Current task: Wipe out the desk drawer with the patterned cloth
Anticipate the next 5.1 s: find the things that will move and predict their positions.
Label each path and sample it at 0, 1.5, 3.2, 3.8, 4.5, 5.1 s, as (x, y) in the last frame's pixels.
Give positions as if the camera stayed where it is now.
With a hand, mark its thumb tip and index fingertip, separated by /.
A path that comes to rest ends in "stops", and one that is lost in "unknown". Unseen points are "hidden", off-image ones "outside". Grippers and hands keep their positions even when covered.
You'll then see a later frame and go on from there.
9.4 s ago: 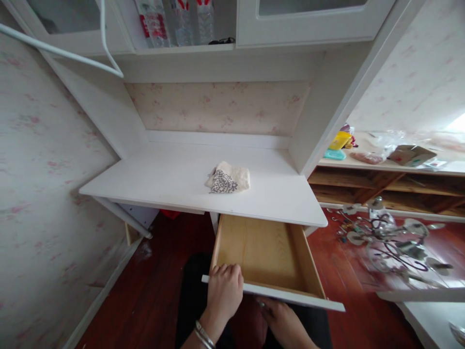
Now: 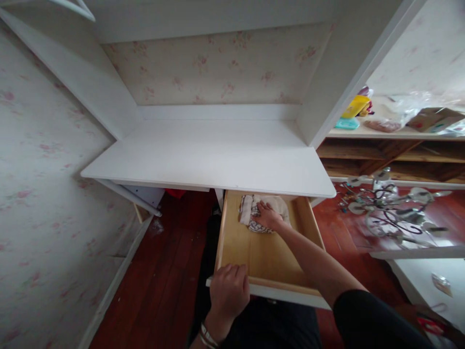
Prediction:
cream patterned cloth: (262, 212) (274, 214) hidden (252, 241) (245, 216) (244, 217)
right hand: (258, 217)/(261, 204) (270, 225)/(269, 207) unknown

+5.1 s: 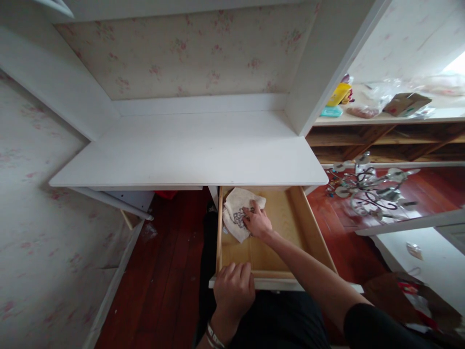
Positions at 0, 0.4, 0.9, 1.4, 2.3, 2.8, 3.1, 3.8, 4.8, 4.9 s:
cream patterned cloth: (240, 212) (237, 212) (279, 206) (284, 206) (298, 244) (287, 243) (278, 254) (230, 231) (242, 205) (252, 204)
left hand: (247, 271)/(250, 268) (246, 271)/(250, 265) (245, 271)/(250, 266) (245, 270)/(249, 265) (246, 270)/(249, 265) (246, 271)/(249, 266) (246, 272)/(249, 266) (242, 272)/(245, 273) (244, 277)/(247, 278) (244, 277)/(247, 278)
right hand: (244, 218)/(243, 209) (239, 218)/(233, 216) (281, 202)/(277, 201) (300, 202)/(290, 203) (319, 249)/(313, 252) (303, 249)/(303, 250) (275, 248)/(279, 257) (225, 226)/(226, 224) (244, 214)/(236, 212) (256, 212)/(247, 210)

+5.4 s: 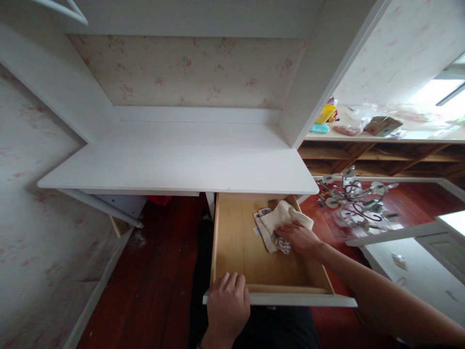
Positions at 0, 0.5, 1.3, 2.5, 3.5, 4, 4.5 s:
cream patterned cloth: (280, 228) (276, 264) (228, 217) (253, 210) (284, 262) (228, 249) hidden
left hand: (240, 285)/(243, 288) (241, 286)/(245, 282) (241, 286)/(244, 282) stops
right hand: (291, 239)/(275, 235) (279, 266)/(267, 259) (222, 205)/(223, 205) (258, 216)/(250, 214) (281, 265)/(272, 259) (224, 238)/(219, 241) unknown

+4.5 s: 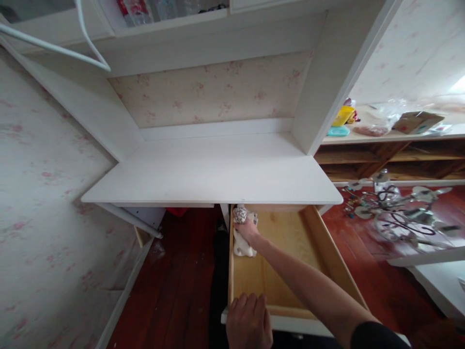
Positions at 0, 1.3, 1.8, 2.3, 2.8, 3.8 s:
cream patterned cloth: hidden (295, 227) (305, 283) (245, 266) (244, 233) (257, 222)

